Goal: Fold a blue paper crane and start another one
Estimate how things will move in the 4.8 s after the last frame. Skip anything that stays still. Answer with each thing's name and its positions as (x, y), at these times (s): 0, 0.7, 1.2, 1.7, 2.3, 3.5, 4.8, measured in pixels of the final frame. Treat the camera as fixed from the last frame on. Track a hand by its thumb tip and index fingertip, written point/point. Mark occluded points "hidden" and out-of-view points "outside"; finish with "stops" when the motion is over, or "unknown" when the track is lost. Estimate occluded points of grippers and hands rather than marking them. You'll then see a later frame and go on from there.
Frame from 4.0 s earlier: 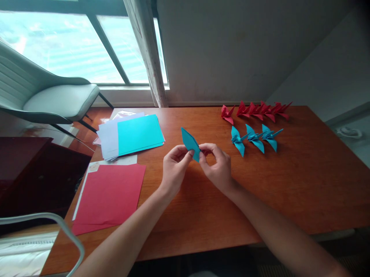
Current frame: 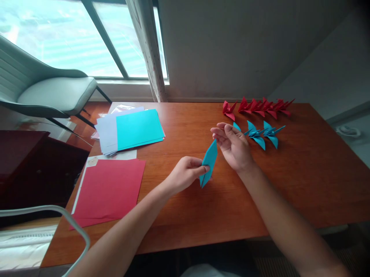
partly folded blue paper crane: (209, 162) (206, 158) (198, 147) (200, 144) (197, 146) (195, 144) (200, 151)
left hand: (212, 168)/(211, 176) (209, 163)/(207, 172) (205, 156)/(203, 161) (207, 158)/(206, 160) (201, 151)/(200, 156) (199, 150)/(199, 152) (202, 154)/(206, 157)
right hand: (226, 125)/(217, 126) (216, 133)/(207, 137) (198, 147)/(201, 154) (203, 142)/(203, 148) (205, 142)/(204, 135) (202, 150)/(195, 148) (199, 152)/(196, 151)

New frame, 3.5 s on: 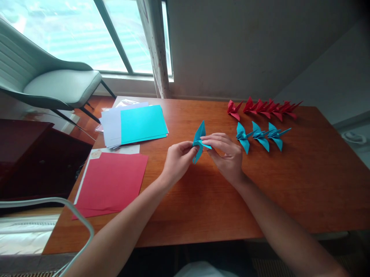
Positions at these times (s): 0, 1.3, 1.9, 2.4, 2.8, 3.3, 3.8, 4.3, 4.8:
partly folded blue paper crane: (199, 142) (204, 148) (197, 142) (200, 145) (197, 144) (196, 141) stops
left hand: (203, 147)/(203, 150) (206, 151)/(210, 155) (199, 142)/(204, 147) (203, 146)/(205, 149) (203, 148)/(202, 150) (198, 140)/(202, 145) stops
right hand: (206, 147)/(200, 145) (203, 150)/(200, 149) (204, 153)/(194, 150) (207, 144)/(203, 142) (204, 147)/(200, 147) (205, 151)/(195, 150) (201, 146)/(202, 142) (201, 146)/(204, 148) (203, 146)/(204, 147)

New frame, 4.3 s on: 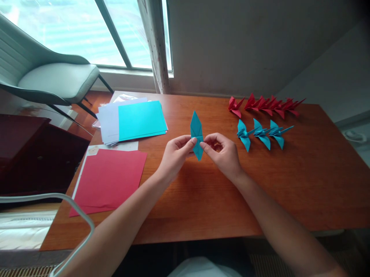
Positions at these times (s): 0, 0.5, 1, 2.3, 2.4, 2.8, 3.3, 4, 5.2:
right hand: (201, 144)/(204, 145) (203, 143)/(204, 144) (201, 143)/(204, 140) (202, 143)/(204, 148) (202, 143)/(202, 145) (203, 142)/(203, 142) (203, 142)/(204, 142) (202, 144)/(206, 140) (199, 149)/(201, 137)

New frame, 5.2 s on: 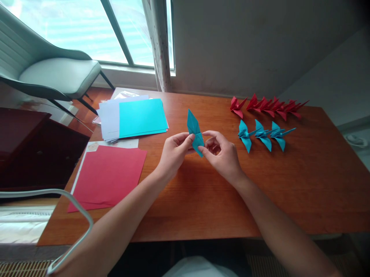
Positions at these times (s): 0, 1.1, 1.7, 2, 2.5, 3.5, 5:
partly folded blue paper crane: (195, 133) (195, 133) (192, 130) (193, 131) (193, 131) (200, 140) (202, 142)
left hand: (198, 134)/(201, 138) (198, 136)/(201, 137) (194, 134)/(198, 138) (194, 133)/(198, 140) (195, 134)/(198, 141) (204, 142)/(204, 145) (206, 146)/(203, 149)
right hand: (199, 148)/(202, 136) (199, 148)/(198, 139) (196, 147)/(198, 154) (197, 148)/(197, 157) (196, 149)/(197, 157) (204, 141)/(203, 143) (202, 144)/(204, 144)

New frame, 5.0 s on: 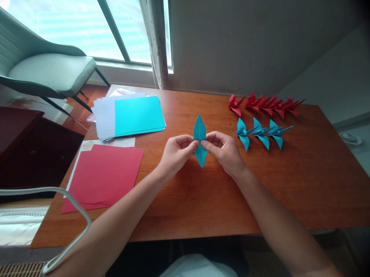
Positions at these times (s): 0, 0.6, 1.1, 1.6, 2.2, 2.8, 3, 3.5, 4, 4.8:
partly folded blue paper crane: (200, 141) (201, 140) (200, 134) (200, 138) (202, 141) (198, 154) (197, 154) (201, 150) stops
left hand: (204, 144)/(201, 147) (204, 141)/(203, 147) (203, 143)/(204, 138) (208, 147)/(211, 145) (205, 144)/(210, 147) (204, 145)/(207, 146) (197, 141)/(202, 145) (203, 139)/(208, 137) stops
right hand: (200, 143)/(202, 143) (203, 141)/(204, 144) (203, 139)/(202, 141) (206, 136)/(206, 129) (202, 143)/(199, 136) (204, 150)/(193, 148) (205, 152)/(192, 148) (206, 141)/(204, 135) (202, 141)/(200, 137) (203, 140)/(199, 140)

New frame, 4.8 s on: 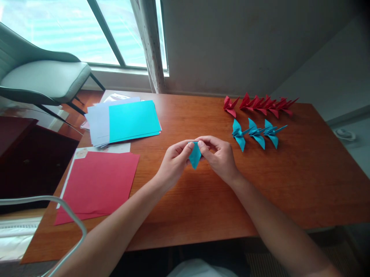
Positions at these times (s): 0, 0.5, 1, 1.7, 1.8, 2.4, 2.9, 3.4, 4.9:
partly folded blue paper crane: (195, 154) (193, 151) (194, 156) (195, 160) (196, 162) (198, 152) (199, 147) (198, 160) (194, 138)
left hand: (198, 143)/(205, 142) (196, 142)/(200, 137) (196, 143)/(200, 143) (197, 147)/(193, 156) (200, 150)/(194, 158) (201, 146)/(194, 156) (198, 143)/(194, 156) (203, 154)/(192, 166) (199, 147)/(197, 144)
right hand: (199, 143)/(194, 143) (199, 141)/(201, 138) (197, 145)/(198, 149) (198, 146)/(200, 154) (196, 146)/(203, 158) (202, 138)/(206, 152) (200, 140)/(207, 154) (199, 143)/(204, 156) (204, 136)/(204, 139)

